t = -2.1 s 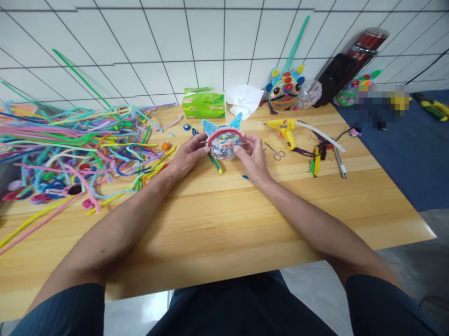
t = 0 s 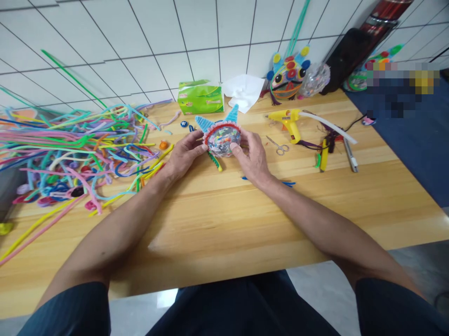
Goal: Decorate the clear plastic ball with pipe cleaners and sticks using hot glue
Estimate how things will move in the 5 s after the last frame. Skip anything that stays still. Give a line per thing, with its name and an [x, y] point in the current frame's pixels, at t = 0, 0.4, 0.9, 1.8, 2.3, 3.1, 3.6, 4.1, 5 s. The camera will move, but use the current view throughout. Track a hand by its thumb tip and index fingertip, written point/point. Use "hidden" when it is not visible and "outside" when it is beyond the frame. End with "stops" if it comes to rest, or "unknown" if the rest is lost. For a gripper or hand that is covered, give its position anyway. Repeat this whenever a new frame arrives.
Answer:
clear plastic ball with red trim and blue ears: [222, 139] [223, 139] [224, 140] [215, 143] stops
yellow hot glue gun: [288, 119] [288, 119] [288, 119] [288, 119] [278, 114] [257, 102] [260, 104] stops
left hand: [210, 148]/[209, 133] [210, 147]/[209, 134] [210, 152]/[210, 134] [211, 144]/[209, 124] [212, 145]/[213, 129] stops
right hand: [229, 144]/[234, 131] [227, 144]/[235, 130] [224, 145]/[236, 128] [274, 142]/[282, 152] unknown

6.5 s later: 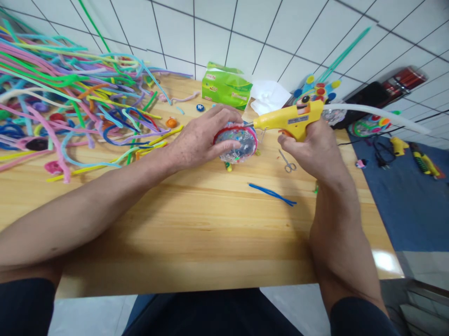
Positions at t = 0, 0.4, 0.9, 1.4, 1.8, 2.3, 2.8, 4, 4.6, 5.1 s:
clear plastic ball with red trim and blue ears: [236, 143] [237, 143] [240, 147] [239, 148] [240, 148] [241, 149] [241, 149] [246, 151] [241, 151] [240, 153]
yellow hot glue gun: [293, 119] [292, 119] [290, 121] [289, 122] [293, 122] [295, 123] [295, 123] hidden [315, 137] [315, 137]
left hand: [240, 145]/[244, 124] [240, 147]/[245, 125] [237, 129]/[239, 130] [239, 127]/[240, 132] [236, 128]/[237, 132] [240, 129]/[236, 136] [238, 129]/[234, 136] [242, 132]/[233, 143] [245, 131]/[244, 137] [244, 132]/[246, 136]
right hand: [273, 135]/[277, 120] [273, 135]/[276, 120] [277, 137]/[278, 126] [277, 139]/[279, 127] [277, 139]/[281, 125] [277, 139]/[282, 123] [279, 141]/[283, 128] unknown

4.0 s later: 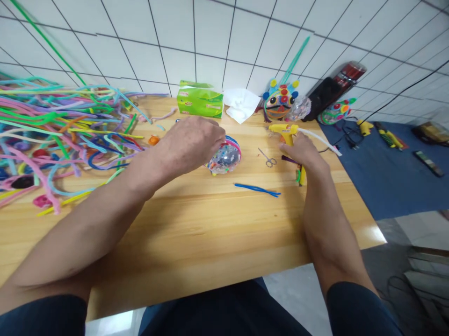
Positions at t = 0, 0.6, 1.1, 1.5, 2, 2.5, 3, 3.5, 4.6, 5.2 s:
clear plastic ball with red trim and blue ears: [224, 156] [221, 156] [220, 158] [221, 158] [221, 158] [225, 159] [225, 153] [219, 150] [217, 147] [216, 147]
left hand: [217, 140]/[212, 150] [220, 139]/[221, 143] [220, 140]/[223, 142] [221, 140]/[223, 143] [222, 131]/[226, 135] [214, 147]/[193, 115] [222, 161]/[206, 144] [218, 163]/[209, 144] [219, 162]/[203, 139] [217, 164]/[201, 141]

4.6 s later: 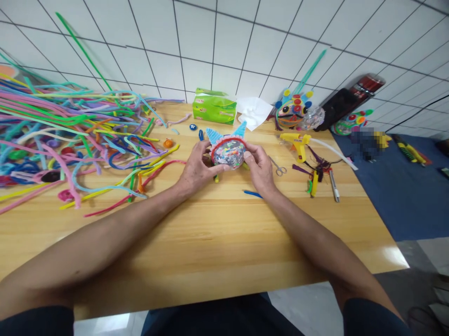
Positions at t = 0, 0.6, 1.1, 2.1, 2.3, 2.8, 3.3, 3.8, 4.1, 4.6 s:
left hand: [230, 167]/[215, 144] [229, 169]/[213, 145] [229, 167]/[214, 146] [229, 168]/[214, 146] [228, 169]/[214, 145] [228, 168]/[214, 145] [228, 168]/[215, 144] [229, 166]/[217, 144] [230, 169]/[215, 141] [223, 174]/[215, 145]
right hand: [244, 150]/[241, 144] [245, 151]/[239, 145] [244, 151]/[238, 145] [244, 152]/[241, 142] [243, 151]/[239, 144] [244, 152]/[239, 144] [244, 152]/[239, 145] [245, 151]/[240, 145] [237, 158]/[241, 145] [239, 160]/[243, 149]

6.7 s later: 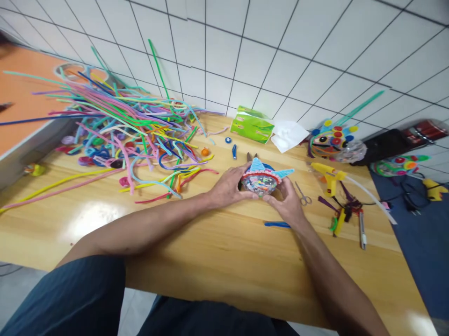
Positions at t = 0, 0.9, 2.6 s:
small dark blue pipe cleaner piece: [234, 151] [234, 151] [240, 142]
right hand: [259, 194]/[268, 177] [309, 211]/[302, 208] [321, 188]/[328, 186]

